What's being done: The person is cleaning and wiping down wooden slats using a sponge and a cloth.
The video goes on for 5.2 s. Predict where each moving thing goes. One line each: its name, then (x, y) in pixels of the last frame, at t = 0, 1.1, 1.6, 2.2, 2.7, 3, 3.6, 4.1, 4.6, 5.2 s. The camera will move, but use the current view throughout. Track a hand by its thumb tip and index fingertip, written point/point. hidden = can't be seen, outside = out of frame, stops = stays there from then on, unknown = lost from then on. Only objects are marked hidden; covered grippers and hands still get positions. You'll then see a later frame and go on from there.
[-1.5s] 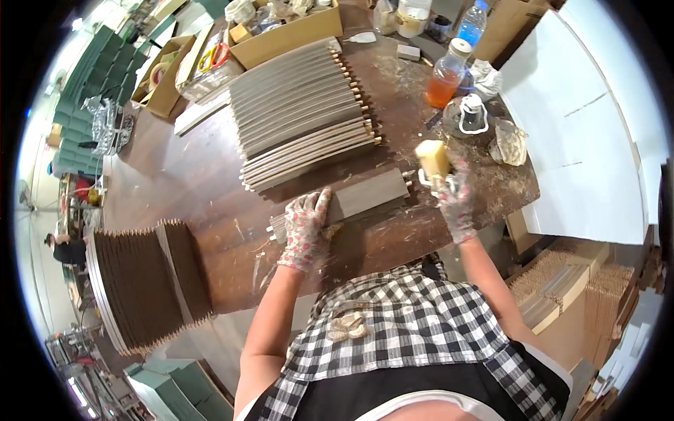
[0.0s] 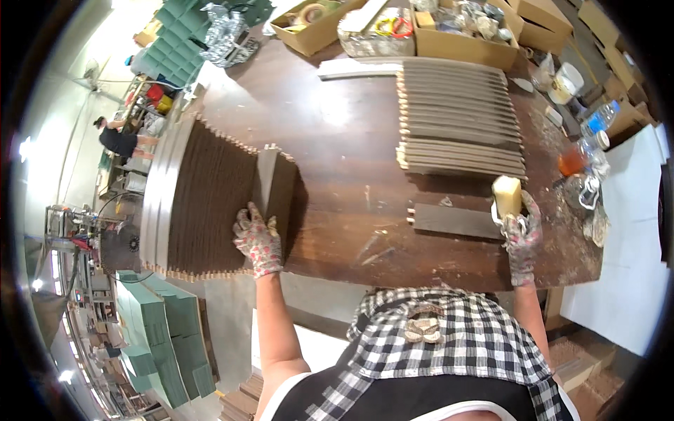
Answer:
grey-brown wooden slat with dowels: (457, 221) (474, 230) (472, 233) (475, 235) (480, 239) (479, 239) (482, 234) (485, 233) (490, 225) (496, 225)
grey-brown wooden slat with dowels: (265, 195) (299, 207) stops
yellow sponge block: (508, 196) (557, 215) (599, 230) (598, 231) (545, 232) (540, 235) (541, 237) (548, 231) (483, 248) (484, 245)
crumpled white cloth: (505, 221) (549, 238) (588, 245) (589, 247) (536, 252) (528, 254) (529, 252) (537, 246) (483, 272) (483, 268)
left hand: (272, 218)/(249, 203) (423, 244)/(431, 212) (416, 248)/(426, 217) (424, 262)/(423, 229) (442, 270)/(439, 239) (435, 248)/(438, 239) (437, 242)/(443, 231) (439, 241)/(445, 231) (450, 225)/(457, 221) (457, 227)/(462, 224)
right hand: (512, 217)/(525, 193) (553, 234)/(566, 221) (593, 243)/(603, 237) (591, 239)/(602, 236) (534, 246)/(547, 234) (525, 251)/(540, 236) (527, 246)/(550, 237) (534, 242)/(555, 230) (469, 271)/(483, 243) (478, 266)/(492, 238)

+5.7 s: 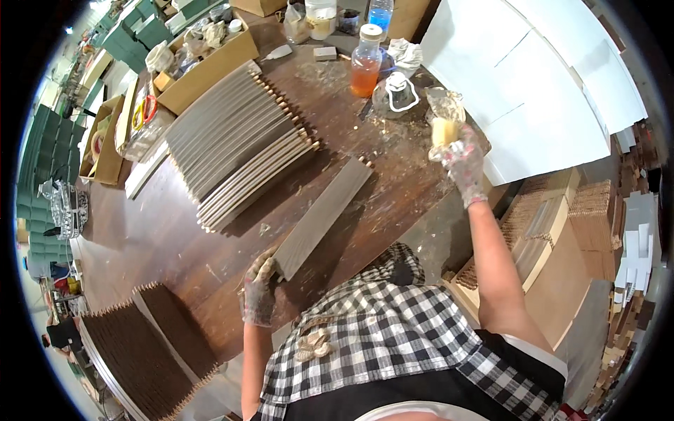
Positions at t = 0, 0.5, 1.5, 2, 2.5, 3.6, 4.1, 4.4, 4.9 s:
grey-brown wooden slat with dowels: (322, 217) (321, 222) (322, 235) (341, 215) (332, 207) (310, 210) (339, 213) (345, 221) (345, 232)
yellow sponge block: (444, 132) (467, 115) stops
crumpled white cloth: (445, 153) (404, 165) (312, 195) (404, 194) (383, 211) (349, 217) (370, 207) (379, 209) (382, 215)
left hand: (270, 261)/(277, 251) (267, 265)/(275, 256) (277, 260)/(283, 254) (318, 256)/(301, 219) (321, 254)/(302, 215) (313, 265)/(275, 226) (275, 227)/(235, 193) (275, 231)/(252, 203) (280, 235)/(265, 214)
right hand: (443, 148)/(454, 126) (414, 160)/(419, 140) (336, 197)/(325, 178) (414, 179)/(411, 171) (387, 192)/(389, 170) (354, 197)/(353, 169) (352, 208)/(336, 187) (365, 214)/(345, 197) (366, 224)/(345, 210)

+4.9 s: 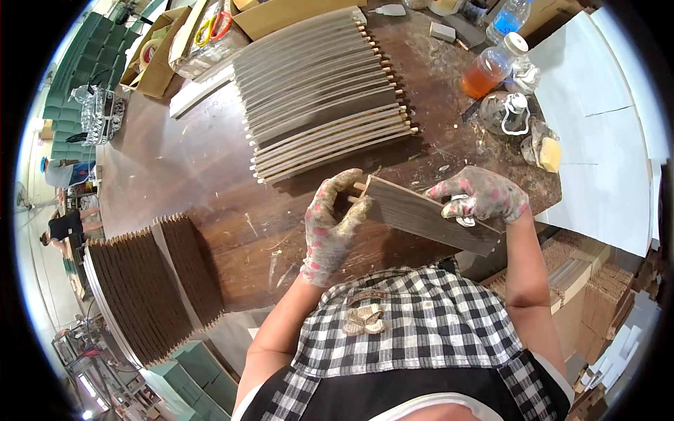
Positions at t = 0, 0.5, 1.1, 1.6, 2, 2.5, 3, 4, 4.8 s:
grey-brown wooden slat with dowels: (427, 216) (419, 221) (421, 220) (427, 217) (431, 218) (435, 217) (425, 220) (404, 214) (415, 211)
crumpled white cloth: (461, 212) (445, 191) (446, 172) (452, 148) (455, 151) (452, 157) (420, 176) (470, 172) (470, 172)
dark metal scraper blade: (471, 109) (471, 109) (471, 109) (477, 115) (466, 121) (451, 129) (413, 143) (335, 194) (348, 192)
left hand: (366, 201)/(357, 175) (353, 213)/(348, 195) (350, 218)/(345, 195) (359, 220)/(358, 197) (371, 216)/(373, 194) (387, 208)/(386, 189) (398, 163)/(401, 157) (318, 207)/(321, 193) (326, 195)/(341, 185)
right hand: (445, 214)/(428, 194) (432, 188)/(428, 175) (444, 157)/(453, 135) (453, 141)/(457, 136) (453, 142)/(466, 135) (446, 151)/(449, 141) (418, 170)/(419, 154) (426, 239)/(418, 203) (439, 231)/(429, 200)

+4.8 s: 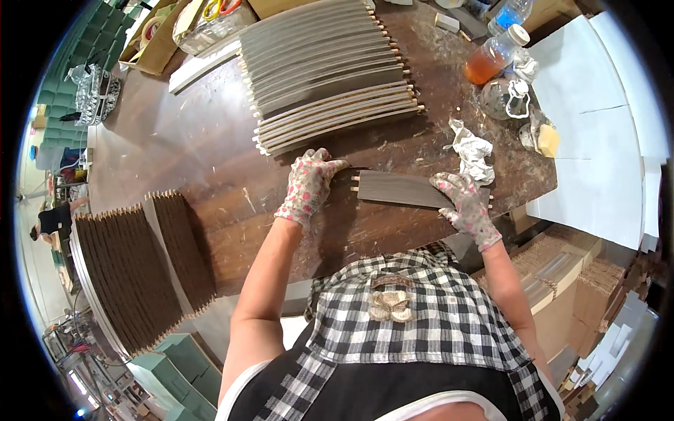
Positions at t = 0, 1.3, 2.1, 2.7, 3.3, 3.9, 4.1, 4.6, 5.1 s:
grey-brown wooden slat with dowels: (419, 191) (396, 191) (397, 200) (430, 180) (430, 213) (388, 167) (381, 159) hidden hidden
dark metal scraper blade: (354, 168) (302, 154) (306, 155) (440, 192) (443, 206) (448, 245) hidden hidden hidden
left hand: (329, 172)/(344, 163) (300, 178)/(302, 161) (304, 174)/(308, 159) (425, 200)/(431, 197) (421, 211)/(423, 208) (375, 178)/(382, 150) (372, 183)/(367, 142) (378, 190)/(363, 139) (385, 188)/(371, 138)
right hand: (441, 212)/(432, 180) (440, 230)/(445, 203) (438, 236)/(441, 221) (423, 232)/(443, 215) (439, 213)/(448, 210) (445, 242)/(446, 239) (397, 230)/(396, 228) (354, 201)/(352, 197) (326, 194)/(324, 190)

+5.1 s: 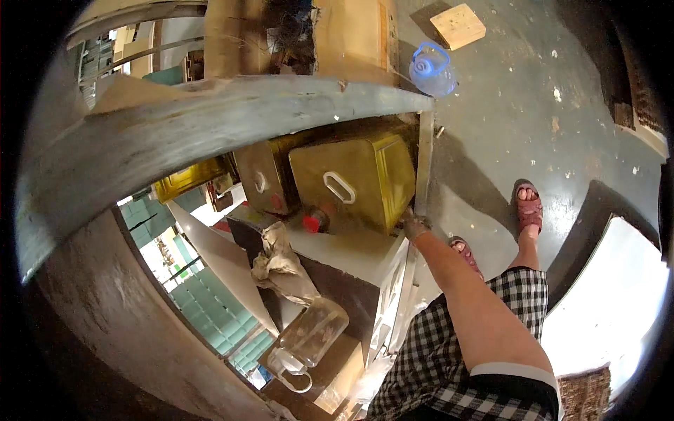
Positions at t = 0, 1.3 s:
left hand: (166, 414)/(138, 368) (217, 392)/(157, 353)

